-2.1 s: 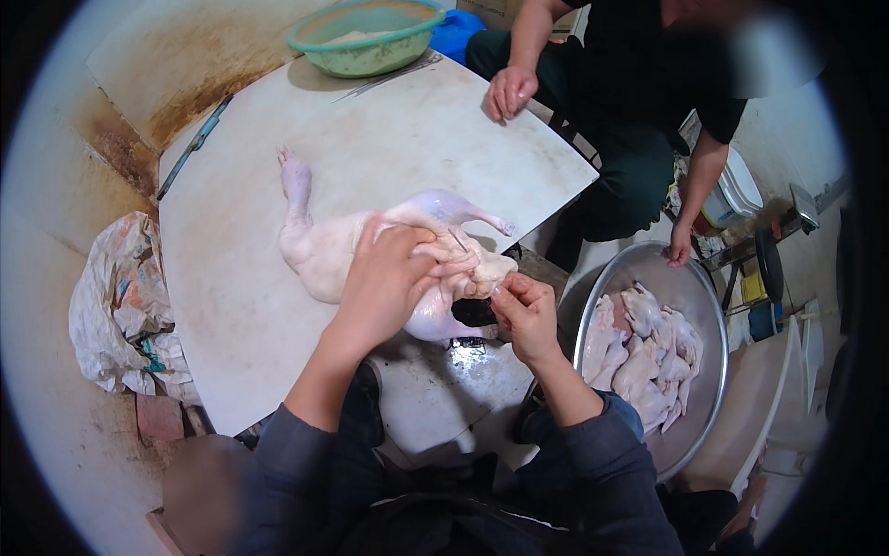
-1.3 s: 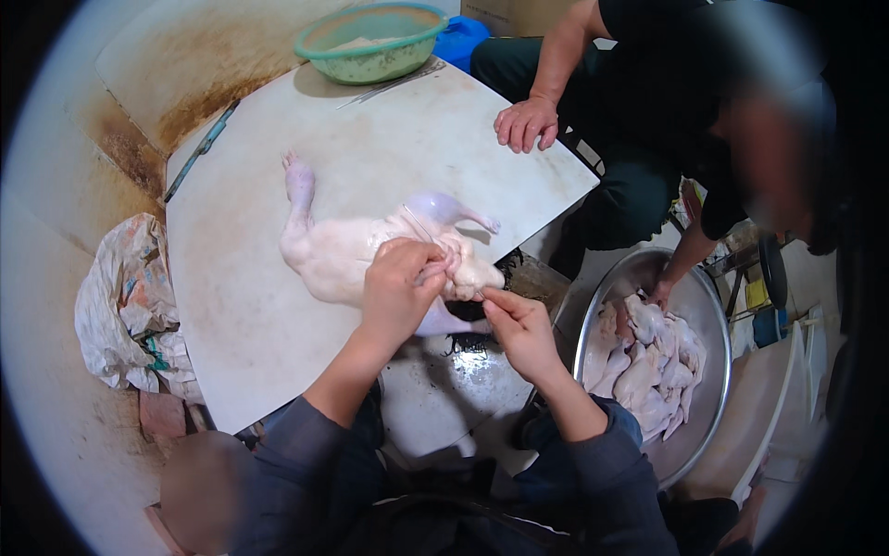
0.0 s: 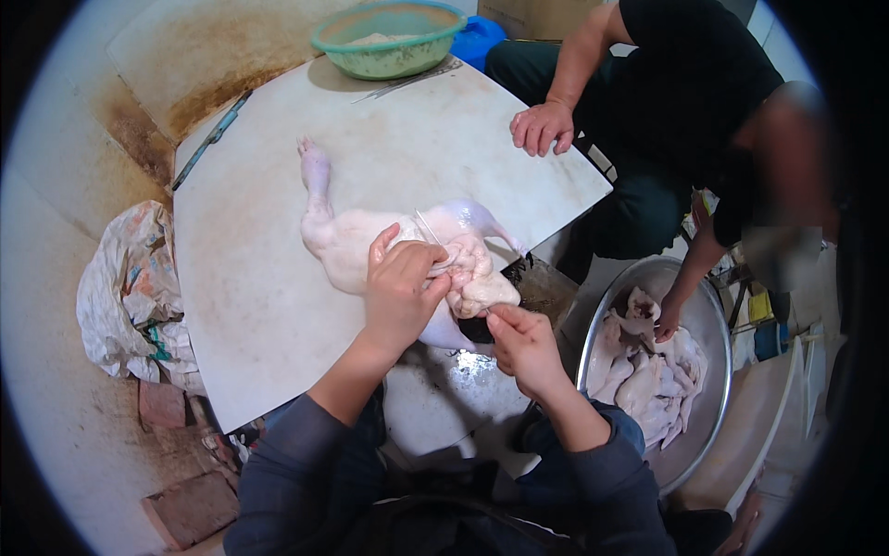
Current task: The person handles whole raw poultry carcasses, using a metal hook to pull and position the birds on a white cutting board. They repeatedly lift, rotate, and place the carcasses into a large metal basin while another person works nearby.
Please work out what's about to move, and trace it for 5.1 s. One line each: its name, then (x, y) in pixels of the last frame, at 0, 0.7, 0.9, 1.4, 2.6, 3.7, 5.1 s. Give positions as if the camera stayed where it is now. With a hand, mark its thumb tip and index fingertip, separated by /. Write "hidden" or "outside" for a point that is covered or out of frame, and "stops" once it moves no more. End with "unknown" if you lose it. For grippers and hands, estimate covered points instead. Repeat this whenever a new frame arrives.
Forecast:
whole raw plucked duck: (396, 253) (405, 250) (406, 256) (424, 258) (359, 246) (332, 234) (397, 239)
metal double hook: hidden hidden hidden hidden (498, 336) (482, 409) (510, 302)
left hand: (432, 260)/(427, 249) (405, 250)/(403, 240) (406, 248)/(403, 240) (429, 267)/(418, 214) (368, 236)/(348, 190) (508, 378)/(519, 369) (394, 240)/(364, 201)
right hand: (491, 321)/(477, 316) (526, 314)/(513, 308) (530, 316)/(526, 307) (541, 317)/(539, 308) (498, 337)/(507, 332) (585, 448)/(533, 465) (506, 322)/(491, 317)

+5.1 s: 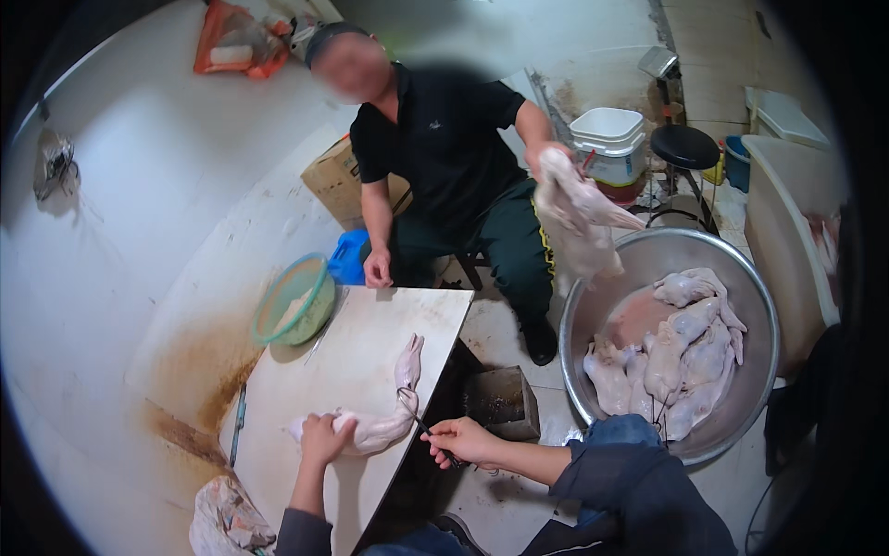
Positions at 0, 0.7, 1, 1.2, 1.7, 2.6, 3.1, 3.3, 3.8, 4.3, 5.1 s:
whole raw plucked duck: (354, 432) (346, 433) (342, 431) (339, 428) (332, 429) (327, 433) (327, 443) (322, 442) (320, 440) (338, 432) (525, 371)
metal double hook: (422, 427) (391, 436) (394, 436) (394, 445) (397, 458) (407, 459) (413, 465) (421, 460) (438, 481) (434, 491) (579, 291)
left hand: (357, 433)/(331, 422) (336, 420)/(346, 415) (340, 420)/(341, 415) (365, 421)/(343, 418) (366, 435)/(344, 419) (344, 423)/(323, 418) (365, 445)/(372, 432) (387, 445)/(386, 433) (405, 443)/(387, 436) (403, 448)/(388, 438) (364, 433)/(360, 426)
right hand: (426, 439)/(420, 441) (401, 444)/(398, 442) (404, 450)/(396, 451) (404, 459)/(397, 460) (403, 473)/(398, 475) (415, 452)/(418, 464) (425, 461)/(435, 470) (428, 454)/(442, 465) (430, 454)/(447, 476) (426, 463)/(441, 488) (560, 337)/(575, 313)

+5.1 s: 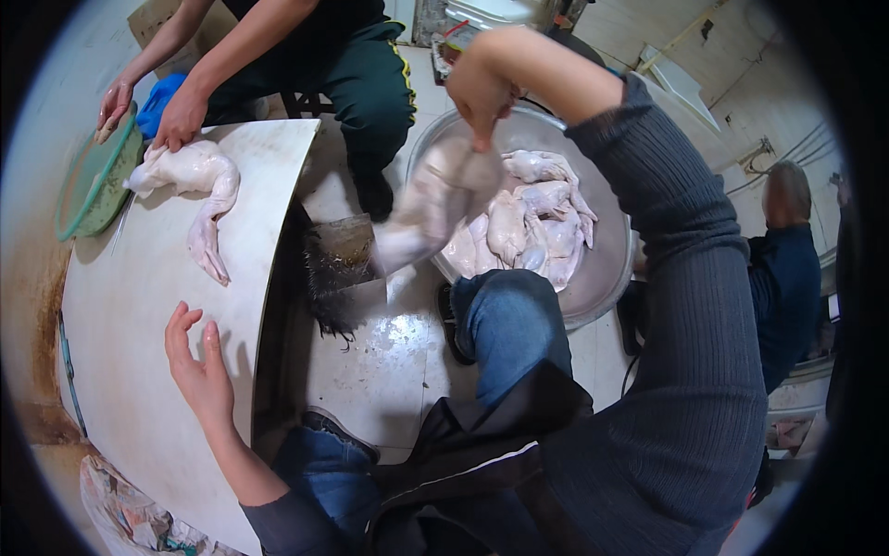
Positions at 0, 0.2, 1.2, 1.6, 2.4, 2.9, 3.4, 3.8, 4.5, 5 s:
whole raw plucked duck: (442, 195) (527, 179) (512, 241) (511, 228) stops
metal double hook: (497, 114) (501, 159) (502, 294) stops
thin metal skewer: hidden hidden hidden hidden hidden hidden hidden hidden (366, 133) (423, 79)
left hand: (205, 325)/(197, 315) (215, 320)/(208, 310) (225, 328)/(217, 315) (230, 330)/(221, 316) (234, 335)/(222, 317) (377, 309)/(368, 296) (340, 271)/(326, 254) (389, 318)/(371, 316) (486, 407)/(470, 406) (364, 415)/(375, 389)
right hand: (471, 162)/(484, 140) (534, 223)/(529, 200) (475, 304)/(478, 293) (492, 351)/(502, 324) (348, 276)/(346, 274) (345, 237)/(347, 229) (330, 205)/(332, 199) (341, 220)/(342, 212) (399, 142)/(399, 145) (427, 84)/(420, 79)

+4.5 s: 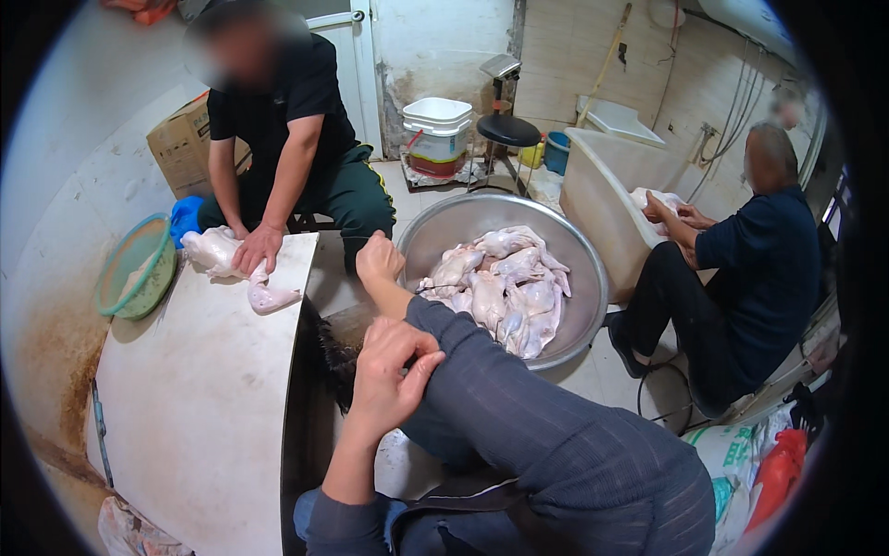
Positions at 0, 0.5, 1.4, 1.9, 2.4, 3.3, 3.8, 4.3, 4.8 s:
thin metal skewer: (356, 236) (387, 190) (289, 371) (264, 377) (262, 374) stops
left hand: (439, 359)/(427, 356) (369, 396)/(375, 379) (274, 361)/(285, 366) (228, 372)/(233, 367) (229, 368)/(234, 365) stops
right hand: (379, 239)/(381, 242) (390, 194)/(385, 191) (290, 372)/(301, 387) (290, 372)/(305, 385) stops

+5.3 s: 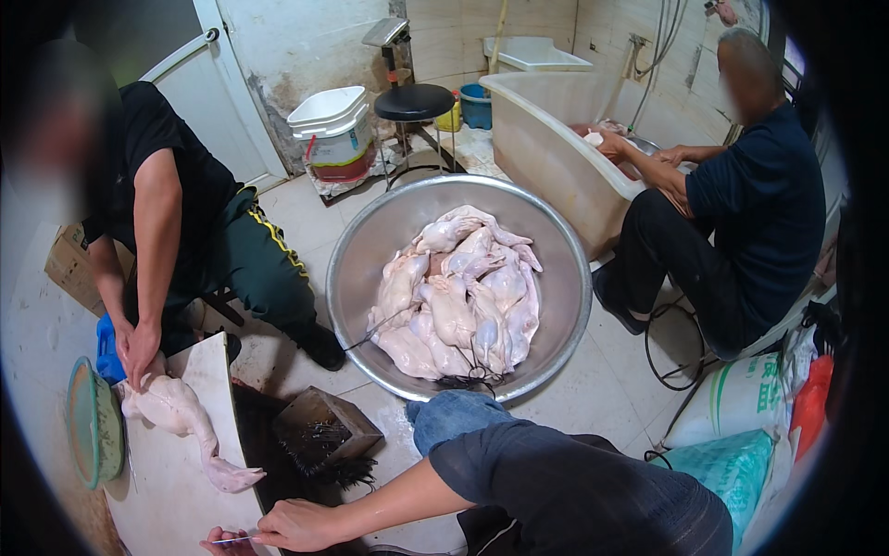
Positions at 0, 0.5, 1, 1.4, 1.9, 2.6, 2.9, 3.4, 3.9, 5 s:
thin metal skewer: (233, 539) (237, 538) (242, 535) (243, 534) (238, 538) (237, 537) (237, 536) (239, 535) (250, 531) (250, 531)
left hand: (203, 538)/(220, 523) (206, 537)/(220, 524) (212, 536)/(217, 526) (212, 536)/(218, 525) (207, 538)/(222, 523) (207, 536)/(222, 522) (207, 536)/(223, 523) (210, 535)/(223, 523) (218, 532)/(223, 523) (221, 530)/(226, 522)

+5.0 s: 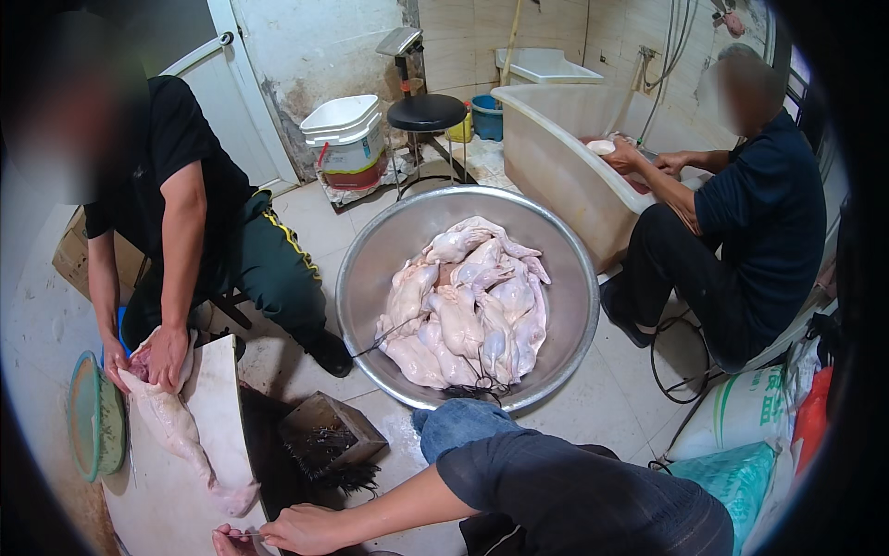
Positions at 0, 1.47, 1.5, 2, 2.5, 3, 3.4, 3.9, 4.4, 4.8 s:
thin metal skewer: (251, 532) (253, 531) (253, 531) (256, 531) (256, 533) (256, 541) (257, 541) (257, 541) (241, 510) (228, 482)
whole raw plucked duck: (165, 413) (165, 413) (165, 413) (165, 413) (165, 413) (165, 413) (165, 413) (165, 413) (159, 541) hidden
left hand: (222, 530)/(227, 523) (222, 529)/(230, 523) (222, 529)/(230, 523) (224, 529)/(232, 523) (227, 529)/(235, 519) (228, 525)/(243, 516) (229, 525)/(245, 516) (230, 524)/(245, 515) (203, 543)/(195, 534) (221, 554)/(197, 555)
right hand: (271, 538)/(278, 536) (272, 537)/(283, 535) (272, 537)/(283, 535) (272, 537)/(284, 535) (272, 538)/(278, 536) (276, 545)/(285, 541) (277, 544)/(284, 539) (275, 541)/(287, 538) (269, 522)/(275, 519) (262, 494)/(262, 497)

